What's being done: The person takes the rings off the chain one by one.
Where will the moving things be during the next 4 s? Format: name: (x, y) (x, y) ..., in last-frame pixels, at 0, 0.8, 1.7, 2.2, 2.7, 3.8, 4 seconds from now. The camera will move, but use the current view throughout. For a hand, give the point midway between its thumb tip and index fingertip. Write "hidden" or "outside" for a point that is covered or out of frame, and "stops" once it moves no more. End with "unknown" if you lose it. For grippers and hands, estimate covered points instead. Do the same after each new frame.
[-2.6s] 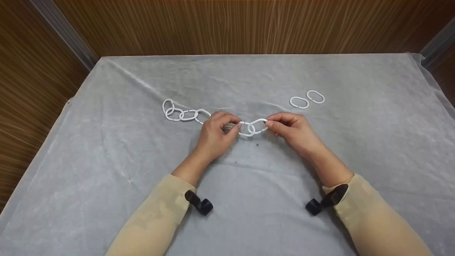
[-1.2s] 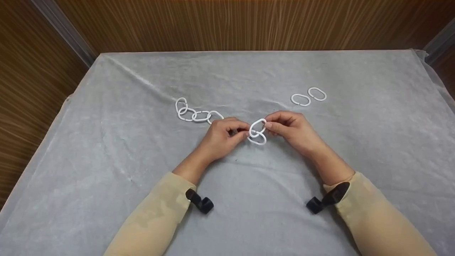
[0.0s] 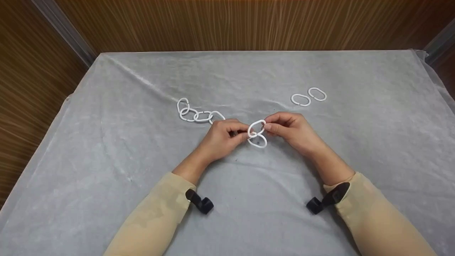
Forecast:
white oval plastic ring: (257, 128) (257, 128) (257, 129) (256, 129) (259, 123) (264, 112) (268, 109)
right hand: (268, 124) (267, 124) (267, 124) (268, 125) (270, 121) (276, 111) (281, 108)

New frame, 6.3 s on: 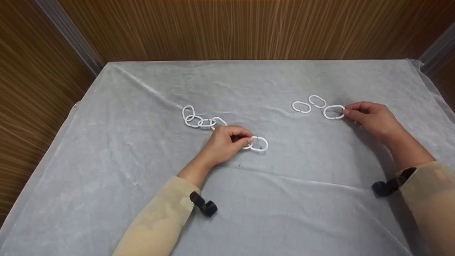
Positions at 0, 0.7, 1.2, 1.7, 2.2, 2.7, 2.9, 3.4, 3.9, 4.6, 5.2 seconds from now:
white oval plastic ring: (258, 144) (258, 144) (258, 144) (258, 142) (258, 138) (257, 136) (257, 137) (258, 137) (259, 137) (260, 135) (264, 129)
right hand: (345, 110) (345, 110) (349, 106) (317, 108) (286, 121) (275, 127) (274, 129) (268, 134) (268, 138) (270, 135) (275, 130)

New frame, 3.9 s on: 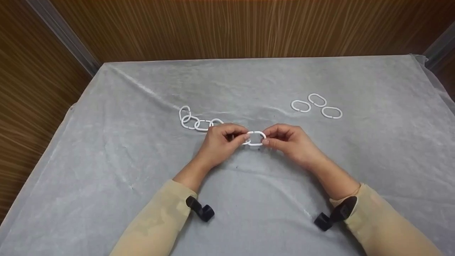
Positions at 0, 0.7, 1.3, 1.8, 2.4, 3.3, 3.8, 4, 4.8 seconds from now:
white oval plastic ring: (257, 138) (258, 136) (262, 129) (263, 128) (263, 128) (262, 129) (261, 130) (260, 131) (259, 133)
right hand: (266, 138) (268, 136) (273, 130) (274, 129) (274, 128) (274, 129) stops

